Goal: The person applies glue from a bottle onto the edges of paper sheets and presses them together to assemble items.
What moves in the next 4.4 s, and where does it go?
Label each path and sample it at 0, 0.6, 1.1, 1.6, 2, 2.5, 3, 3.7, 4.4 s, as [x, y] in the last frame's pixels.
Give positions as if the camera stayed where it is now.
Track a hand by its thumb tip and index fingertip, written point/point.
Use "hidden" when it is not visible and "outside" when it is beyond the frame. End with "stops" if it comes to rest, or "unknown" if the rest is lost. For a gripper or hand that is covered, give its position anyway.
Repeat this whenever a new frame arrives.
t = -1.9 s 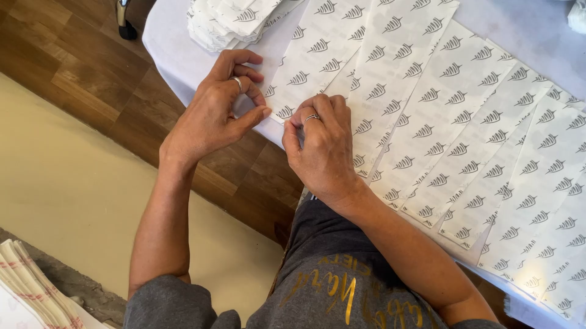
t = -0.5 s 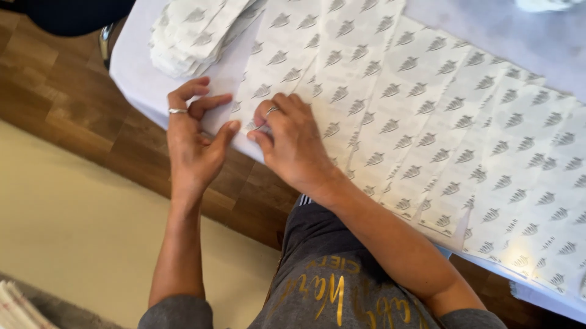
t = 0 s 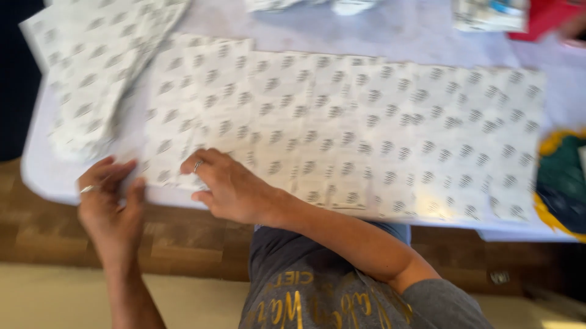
left hand: [139, 181]/[122, 170] [420, 116]/[436, 99] [534, 172]/[528, 173] [535, 169]/[533, 179] [563, 166]/[554, 154] [572, 185]/[552, 156] [534, 171]/[537, 160] [564, 142]/[542, 135] [197, 90]/[143, 78]
right hand: [196, 196]/[185, 174] [585, 199]/outside [547, 196]/[567, 180] [553, 188]/[564, 193] [548, 193]/[561, 196] [549, 192]/[561, 198] [549, 193]/[560, 194] [550, 197]/[558, 197] [476, 158]/[520, 147]

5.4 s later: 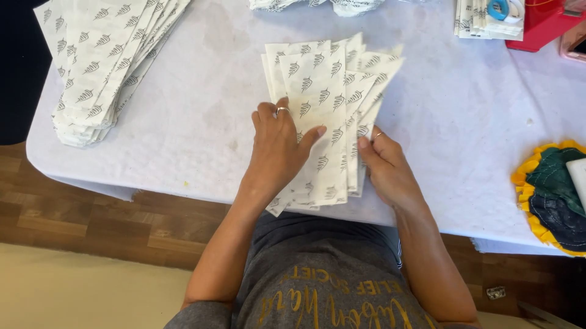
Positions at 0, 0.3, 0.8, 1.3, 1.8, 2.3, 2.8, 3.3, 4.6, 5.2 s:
batch of leaf-printed paper sleeves: [325, 119] [323, 120] [339, 100] [302, 106] [306, 104] [312, 106] [318, 107] [348, 148] [361, 155] [362, 151]
left hand: [321, 128]/[282, 106] [325, 134]/[289, 111] [303, 108]/[271, 95] [266, 93]/[291, 77] [270, 97]/[284, 77] [273, 98]/[282, 84] [308, 115]/[308, 86] [284, 144]/[265, 117] [317, 155]/[304, 131] [316, 153]/[302, 132]
right hand: [358, 135]/[349, 118] [340, 132]/[337, 127] [330, 135]/[336, 100] [359, 126]/[358, 121] [389, 148]/[387, 154] [412, 143]/[412, 151] [348, 181]/[419, 141] [418, 155]/[430, 148] [456, 164]/[464, 163] [474, 172]/[462, 160]

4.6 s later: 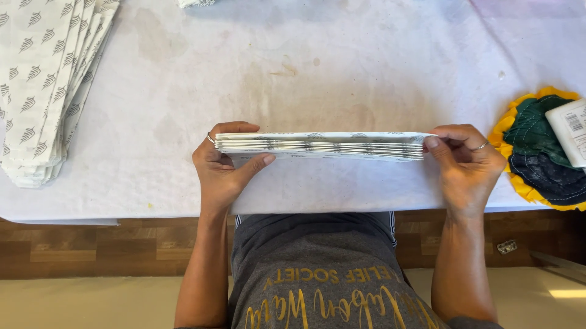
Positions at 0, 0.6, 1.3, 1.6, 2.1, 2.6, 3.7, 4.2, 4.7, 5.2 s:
batch of leaf-printed paper sleeves: [322, 145] [319, 143] [319, 147] [319, 148] [323, 155] [272, 171] [268, 150] [359, 18] outside outside
left hand: [273, 155]/[254, 133] [273, 153]/[253, 134] [272, 154]/[255, 139] [272, 156]/[258, 139] [196, 151]/[149, 125] [399, 250]/[377, 222] [371, 151]/[372, 153] unknown
right hand: [427, 136]/[434, 134] [444, 143]/[430, 132] [451, 159]/[449, 118] [393, 165]/[427, 115] [400, 177]/[423, 159] [381, 222]/[416, 204] [402, 165]/[427, 142] outside outside outside

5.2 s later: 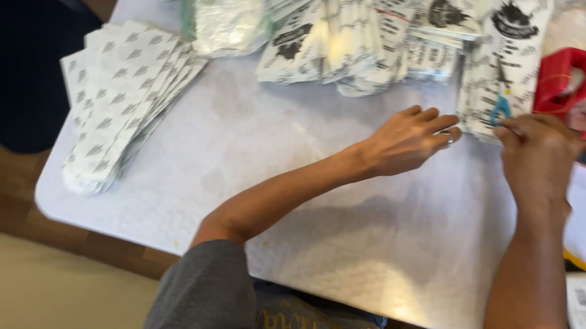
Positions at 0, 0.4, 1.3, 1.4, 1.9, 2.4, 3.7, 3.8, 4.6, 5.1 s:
blue-handled scissors: [502, 101] [502, 110] [502, 144] [502, 144] [502, 144] hidden hidden hidden hidden hidden
fanned pile of leaf-printed paper sleeves: [124, 101] [135, 79] [177, 105] [187, 112] [199, 137] [188, 126] stops
leaf-printed paper sleeve: hidden hidden hidden hidden hidden hidden [427, 244] [425, 242] [476, 231] outside
leaf-printed paper sleeve: hidden hidden hidden hidden [312, 185] [360, 213] [395, 218] [394, 216] [402, 211] [401, 201]
left hand: [440, 134]/[451, 132] [158, 96]/[120, 79] [202, 143]/[157, 137] [219, 152]/[166, 141] [304, 207]/[281, 186] [340, 226]/[330, 204] [399, 299]/[398, 251] [396, 314]/[396, 259] [395, 303]/[403, 265] [409, 277]/[421, 216]

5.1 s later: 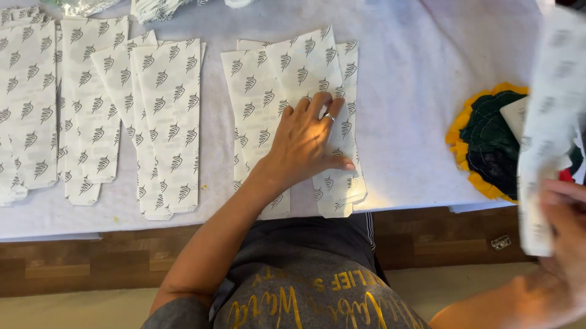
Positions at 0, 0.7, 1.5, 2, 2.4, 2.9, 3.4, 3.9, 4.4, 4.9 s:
leaf-printed paper sleeve: [551, 133] [411, 101] [418, 98] [420, 97] [418, 99] [398, 101] [417, 100] [417, 100] [417, 100] [433, 109]
leaf-printed paper sleeve: [316, 96] [315, 108] [315, 108] [315, 108] [315, 108] [315, 108] [315, 108] [324, 111] [389, 108] [388, 103]
left hand: [354, 171]/[340, 103] [401, 196]/[401, 200] [412, 194]/[405, 200] [403, 191]/[406, 187] [388, 193]/[407, 185] [396, 197]/[399, 192] [327, 181]/[318, 150] [338, 187]/[323, 166] [388, 214]/[389, 190] [386, 199]/[392, 182]
right hand: [540, 192]/[542, 181] [426, 188]/[430, 185] [423, 199]/[423, 199] [420, 190]/[431, 189] [435, 187]/[437, 180] [417, 170]/[428, 169] [400, 168]/[408, 160] [367, 168]/[372, 168] [410, 166]/[419, 166] [421, 165]/[443, 163]

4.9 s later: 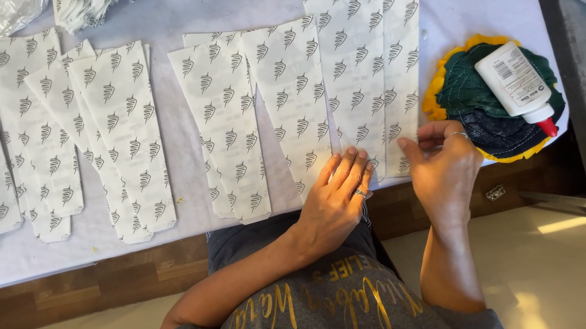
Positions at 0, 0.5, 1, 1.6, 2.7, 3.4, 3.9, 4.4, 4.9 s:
leaf-printed paper sleeve: [353, 82] [355, 88] [359, 90] [355, 96] [341, 94] stops
left hand: [367, 184]/[371, 166] [366, 187]/[370, 182] [369, 180]/[366, 185] [344, 183]/[352, 180] [310, 199]/[308, 199] [305, 202]/[312, 192] stops
right hand: [400, 141]/[422, 136] [393, 165]/[395, 167] [379, 182]/[380, 180] [387, 178]/[382, 176] [323, 196]/[330, 198] [320, 185]/[328, 159] [335, 171]/[337, 146] [335, 174]/[337, 140] [315, 161]/[325, 120]

